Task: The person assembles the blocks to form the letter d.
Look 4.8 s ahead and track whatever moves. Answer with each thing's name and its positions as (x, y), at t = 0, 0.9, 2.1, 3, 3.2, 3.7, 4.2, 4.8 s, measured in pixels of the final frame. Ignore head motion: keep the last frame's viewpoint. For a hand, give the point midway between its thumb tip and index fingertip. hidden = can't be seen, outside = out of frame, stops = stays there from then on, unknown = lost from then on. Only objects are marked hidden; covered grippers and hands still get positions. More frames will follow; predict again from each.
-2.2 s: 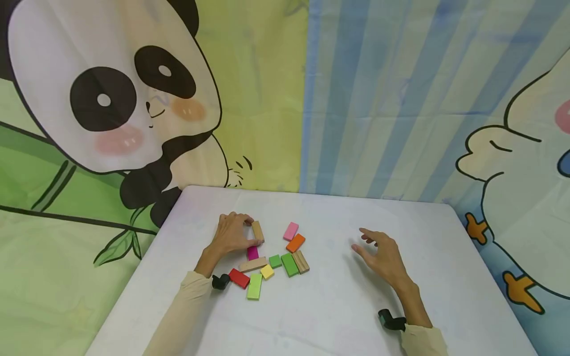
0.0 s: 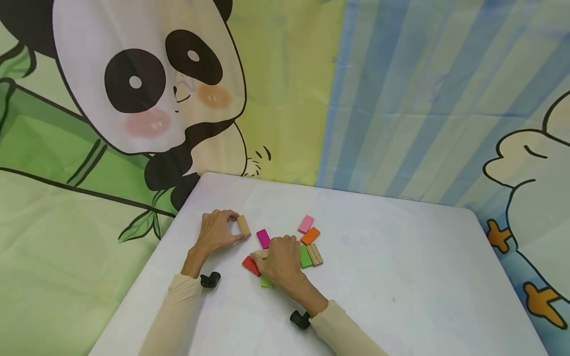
plain wooden block: (243, 226) (244, 226) (243, 227) (243, 227) (243, 227) (243, 226) (242, 226) (271, 228)
plain wooden block: (262, 254) (262, 254) (273, 247) (311, 241) (326, 244) (363, 255) (368, 250) (367, 250)
left hand: (239, 228) (239, 227) (238, 228) (238, 227) (238, 227) (239, 227) (237, 227) (266, 229)
right hand: (261, 259) (263, 256) (270, 248) (309, 244) (323, 246) (361, 256) (368, 252) (367, 253)

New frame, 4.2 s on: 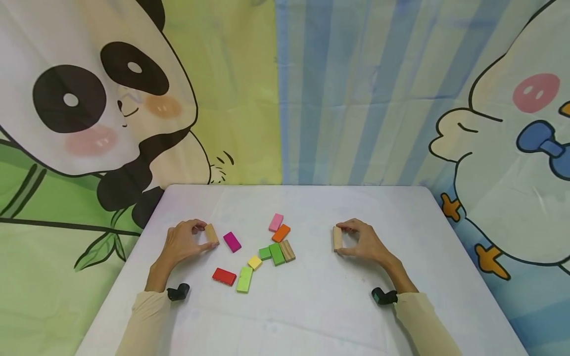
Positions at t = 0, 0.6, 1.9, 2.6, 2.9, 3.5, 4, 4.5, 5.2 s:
plain wooden block: (211, 234) (239, 231) (327, 267) (328, 267) (331, 267) (334, 265) (335, 266) stops
left hand: (206, 236) (235, 233) (326, 267) (325, 268) (327, 268) (330, 268) (331, 268) stops

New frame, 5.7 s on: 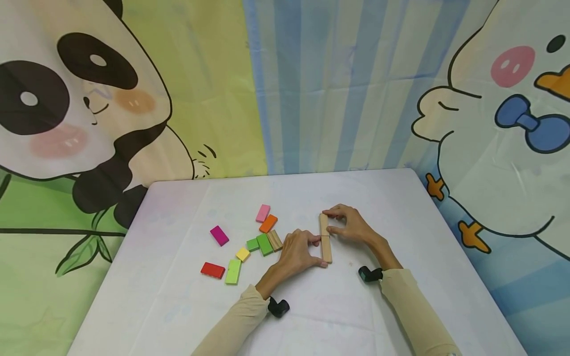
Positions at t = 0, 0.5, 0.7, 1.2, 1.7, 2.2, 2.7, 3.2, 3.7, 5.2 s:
left hand: (323, 253) (323, 255) (322, 255) (323, 255) (320, 255) (289, 234) (270, 233) (274, 240) (273, 240) (281, 245)
right hand: (324, 221) (324, 221) (324, 221) (324, 221) (324, 231) (322, 237) stops

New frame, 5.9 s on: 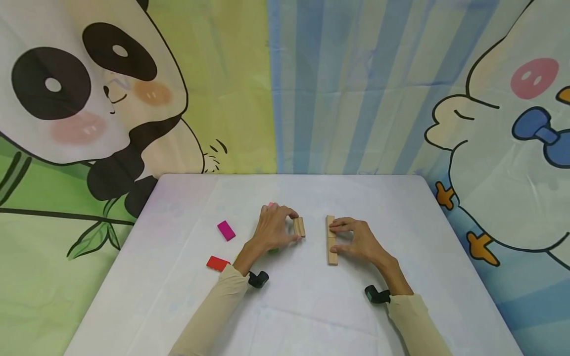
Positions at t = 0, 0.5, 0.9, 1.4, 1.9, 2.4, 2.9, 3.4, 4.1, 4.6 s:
grooved wooden block: (299, 227) (309, 216) (315, 213) (317, 210) (321, 206) (326, 206) stops
left hand: (297, 228) (307, 217) (314, 214) (314, 210) (316, 207) (320, 206) (322, 207) (324, 208) (319, 206) (292, 207)

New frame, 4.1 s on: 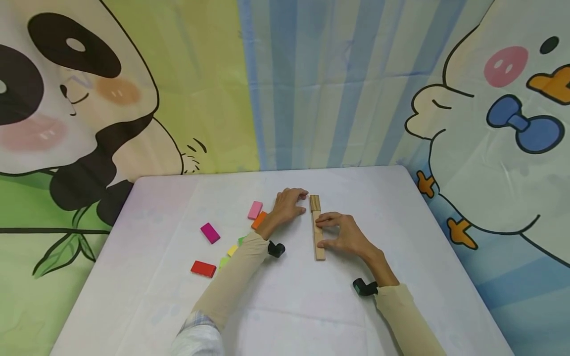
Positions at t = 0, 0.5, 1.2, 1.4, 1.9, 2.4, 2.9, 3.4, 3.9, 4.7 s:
green rectangular block: (257, 243) (257, 243) (257, 243) (257, 243) (257, 242) (256, 242) (256, 243) (258, 238) (273, 220) (288, 200)
left hand: (305, 201) (277, 204) (252, 241) (253, 245) (253, 243) (253, 244) (252, 244) (255, 239) (269, 221) (284, 202)

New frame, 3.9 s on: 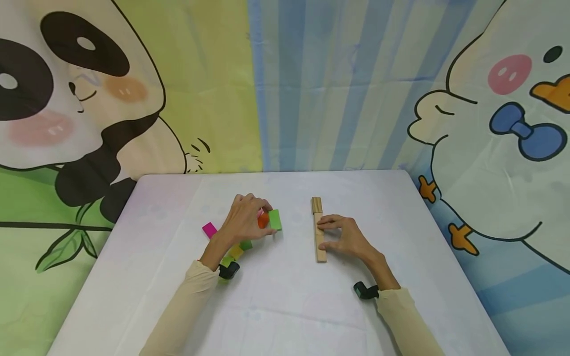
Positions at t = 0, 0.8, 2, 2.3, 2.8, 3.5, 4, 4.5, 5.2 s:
green rectangular block: (275, 221) (290, 202) (300, 192) (301, 192) (307, 188) (310, 188) (314, 189) stops
left hand: (271, 222) (286, 203) (296, 193) (295, 193) (301, 189) (305, 184) (308, 186) stops

